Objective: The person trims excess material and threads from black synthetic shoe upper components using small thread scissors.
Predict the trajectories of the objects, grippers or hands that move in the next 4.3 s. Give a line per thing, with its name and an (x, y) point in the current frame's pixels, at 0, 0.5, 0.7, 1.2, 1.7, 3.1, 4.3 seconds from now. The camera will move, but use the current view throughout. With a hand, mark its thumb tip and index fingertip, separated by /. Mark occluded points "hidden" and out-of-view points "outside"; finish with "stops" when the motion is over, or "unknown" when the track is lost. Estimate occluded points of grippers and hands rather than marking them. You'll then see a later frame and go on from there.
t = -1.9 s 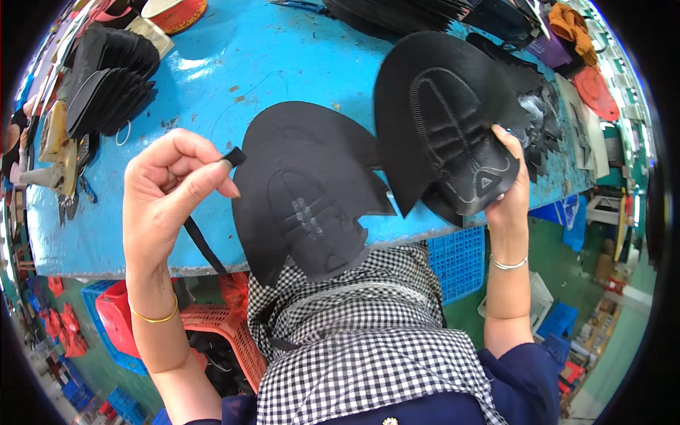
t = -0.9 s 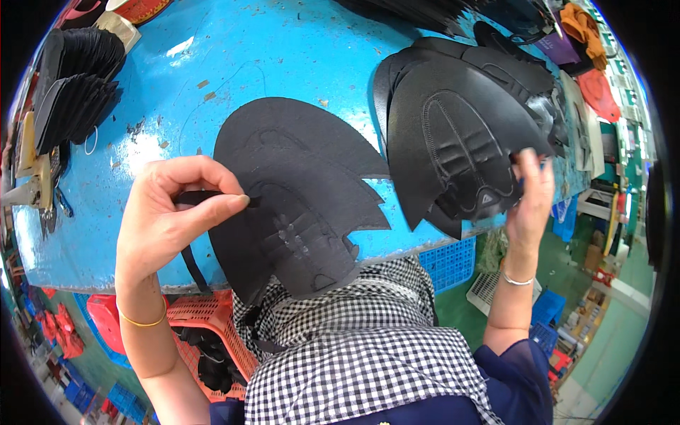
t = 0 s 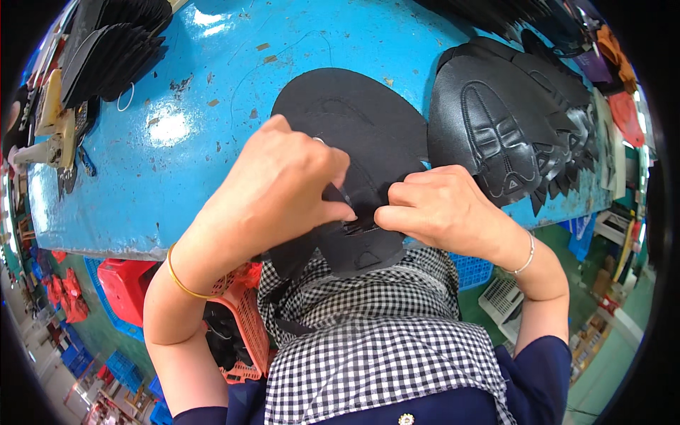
black webbing strap: (333, 194) (259, 247) (260, 246) (261, 242) (231, 226) (314, 194) (262, 244)
blue thread snips: (367, 225) (363, 190) (371, 216) (360, 180) (309, 233) (403, 157) (349, 179)
black shoe upper: (348, 207) (348, 207) (348, 207) (348, 207) (326, 183) (511, 119) (511, 119)
left hand: (331, 193)/(324, 181) (327, 184)/(323, 176) (328, 182)/(326, 175) (323, 184)/(323, 173) (264, 108)/(275, 100) (330, 208)/(328, 199) (312, 179)/(307, 166)
right hand: (401, 217)/(399, 214) (390, 185)/(392, 182) (400, 206)/(397, 203) (364, 191)/(380, 167) (341, 230)/(343, 212) (391, 166)/(397, 158) (372, 168)/(367, 160)

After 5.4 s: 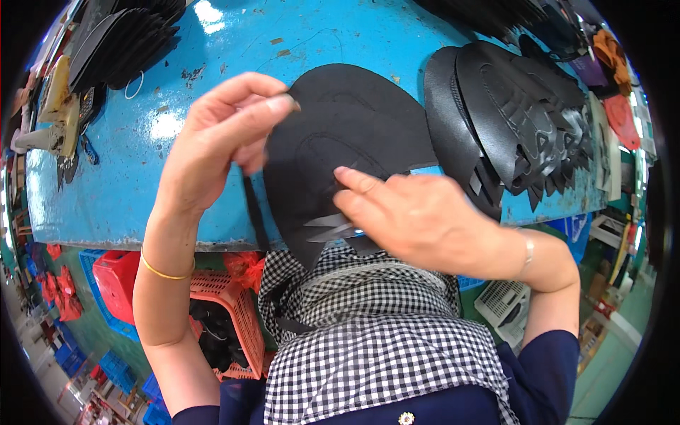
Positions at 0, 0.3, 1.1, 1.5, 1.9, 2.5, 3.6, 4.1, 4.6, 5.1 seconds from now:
black webbing strap: (253, 207) (198, 193) (257, 220) (260, 225) (268, 217) (267, 215) (242, 210) (339, 272) hidden hidden
blue thread snips: (345, 228) (309, 236) (494, 129) (392, 169) (389, 150) (399, 133) (373, 121) (574, 278) hidden hidden
black shoe upper: (324, 175) (334, 174) (515, 92) (515, 92) (515, 92) (515, 92) (515, 92) (515, 92) (515, 92) hidden
black shoe upper: (351, 98) (351, 98) (351, 98) (351, 98) (351, 98) (351, 98) (365, 129) (530, 278) (517, 288) (493, 114)
left hand: (276, 102)/(285, 101) (161, 64)/(186, 35) (355, 161)/(355, 153) (354, 162)/(354, 152) (336, 136)/(333, 129) (330, 141)/(332, 131) (225, 161)/(230, 151) (414, 334)/(445, 279) (466, 279)/(482, 257) (413, 88)/(449, 93)
right hand: (364, 223)/(360, 195) (350, 218)/(350, 202) (471, 145)/(473, 122) (414, 173)/(413, 160) (406, 155)/(407, 148) (397, 149)/(404, 124) (367, 127)/(361, 110) (555, 252)/(549, 241) (517, 283)/(507, 262) (539, 67)/(530, 57)

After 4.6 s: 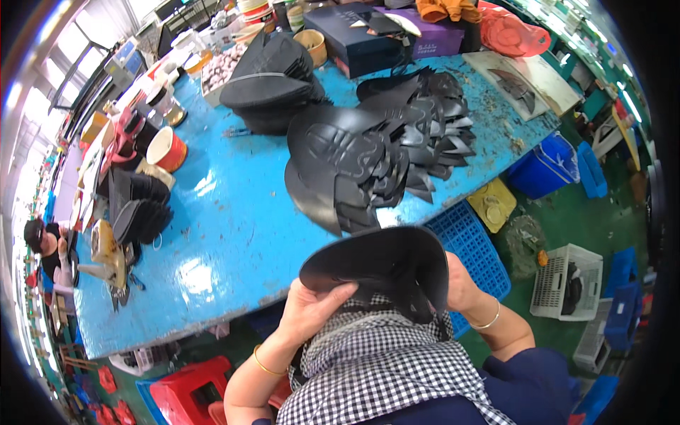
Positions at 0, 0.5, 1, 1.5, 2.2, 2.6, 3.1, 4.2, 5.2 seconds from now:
blue thread snips: hidden hidden hidden (368, 115) hidden hidden (365, 242) (341, 169) (341, 169)
black shoe upper: (377, 271) (338, 173) (332, 242) (325, 248) (307, 258) (305, 260) (310, 282) (230, 266) hidden
stack of black shoe uppers: (342, 170) (354, 175) (347, 216) (346, 215) (330, 253) (318, 258) (313, 270) (230, 239) (243, 251)
left hand: (352, 288)/(353, 267) (287, 193)/(307, 181) (312, 257)/(299, 195) (300, 256)/(296, 226) (278, 264)/(273, 233) (281, 269)/(273, 237) (287, 281)/(278, 242) (221, 283)/(216, 251) (232, 278)/(228, 251)
right hand: (413, 270)/(397, 260) (365, 103)/(361, 101) (364, 130)/(357, 119) (361, 121)/(373, 127) (388, 222)/(381, 210) (350, 242)/(347, 215) (357, 249)/(346, 228) (321, 234)/(310, 186) (280, 275)/(282, 211)

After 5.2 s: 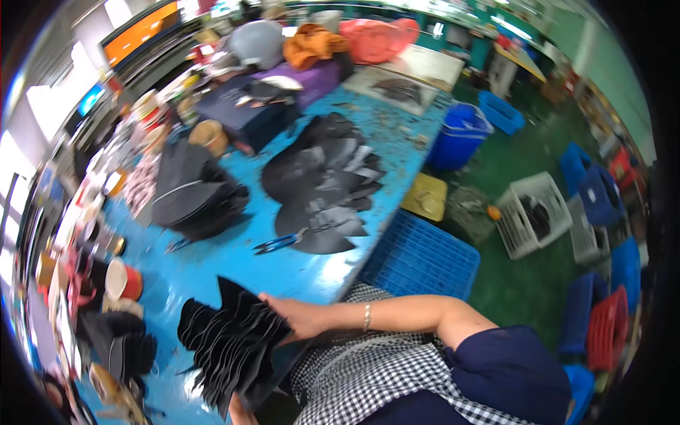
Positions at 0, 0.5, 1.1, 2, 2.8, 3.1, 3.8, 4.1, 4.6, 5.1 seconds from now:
stack of black shoe uppers: (234, 342) (355, 327) (415, 319) (438, 324) (439, 313) stops
left hand: (236, 368)/(221, 348) (306, 345)/(318, 329) (381, 305)/(391, 296) (427, 306)/(426, 310) (429, 303)/(430, 311) (435, 310)/(433, 316) (431, 311)/(429, 310) (429, 310)/(427, 313) stops
right hand: (275, 349)/(250, 296) (402, 342)/(393, 285) (462, 306)/(462, 299) (485, 311)/(486, 310) (445, 328)/(454, 309) (450, 332)/(459, 311) (453, 340)/(459, 317) (450, 335)/(458, 314) (449, 335)/(454, 315) (453, 340)/(459, 316)

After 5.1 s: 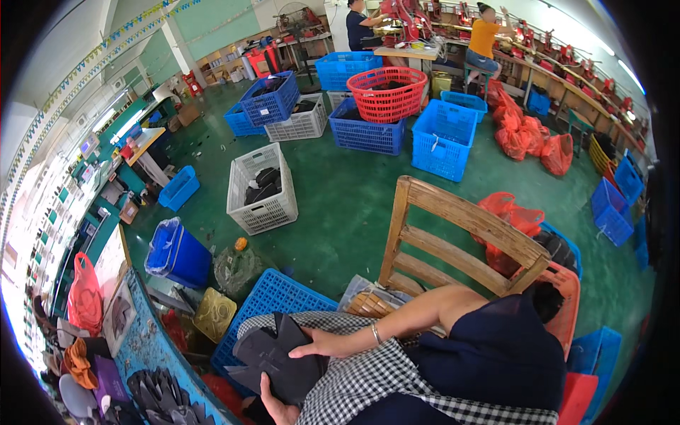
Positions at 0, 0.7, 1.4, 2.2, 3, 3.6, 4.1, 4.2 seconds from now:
left hand: (264, 373)/(275, 365) (262, 372)/(272, 365) (261, 375)/(273, 363) (277, 373)/(270, 365) stops

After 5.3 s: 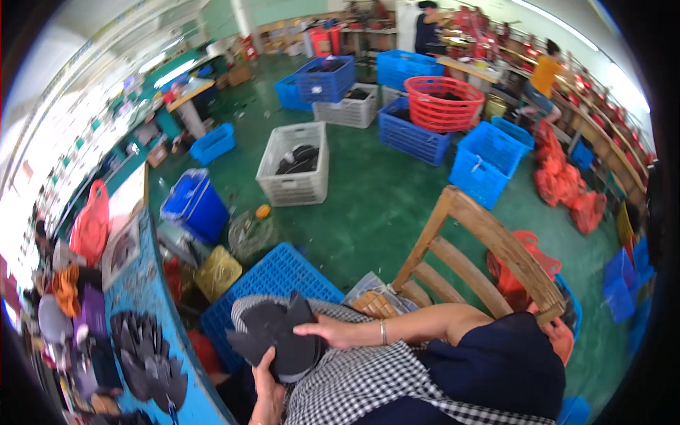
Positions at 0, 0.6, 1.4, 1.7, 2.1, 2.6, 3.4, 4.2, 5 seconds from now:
blue thread snips: (172, 412) (172, 412) (172, 412) (172, 412) outside outside stops
stack of black shoe uppers: (276, 337) (279, 333) (259, 419) outside outside outside stops
small bunch of glossy black shoe uppers: (165, 382) (165, 382) (165, 382) (165, 382) (165, 382) (164, 382) (158, 369) (180, 376) (199, 401)
fanned pile of black shoe uppers: (138, 345) (138, 345) (138, 345) (138, 345) (138, 345) (138, 345) (113, 363) (126, 353) (137, 354)
left hand: (273, 349)/(268, 340) (274, 345)/(278, 340) outside outside outside outside (201, 402)/(187, 393) (163, 380)/(137, 383) (192, 412)/(195, 417)
right hand: (298, 329)/(291, 321) (300, 328)/(296, 316) (292, 377)/(282, 378) (205, 388)/(206, 390) (186, 421)/(179, 421) (159, 402)/(152, 394) (126, 381)/(124, 366) (113, 346)/(114, 336) (136, 340)/(130, 326)

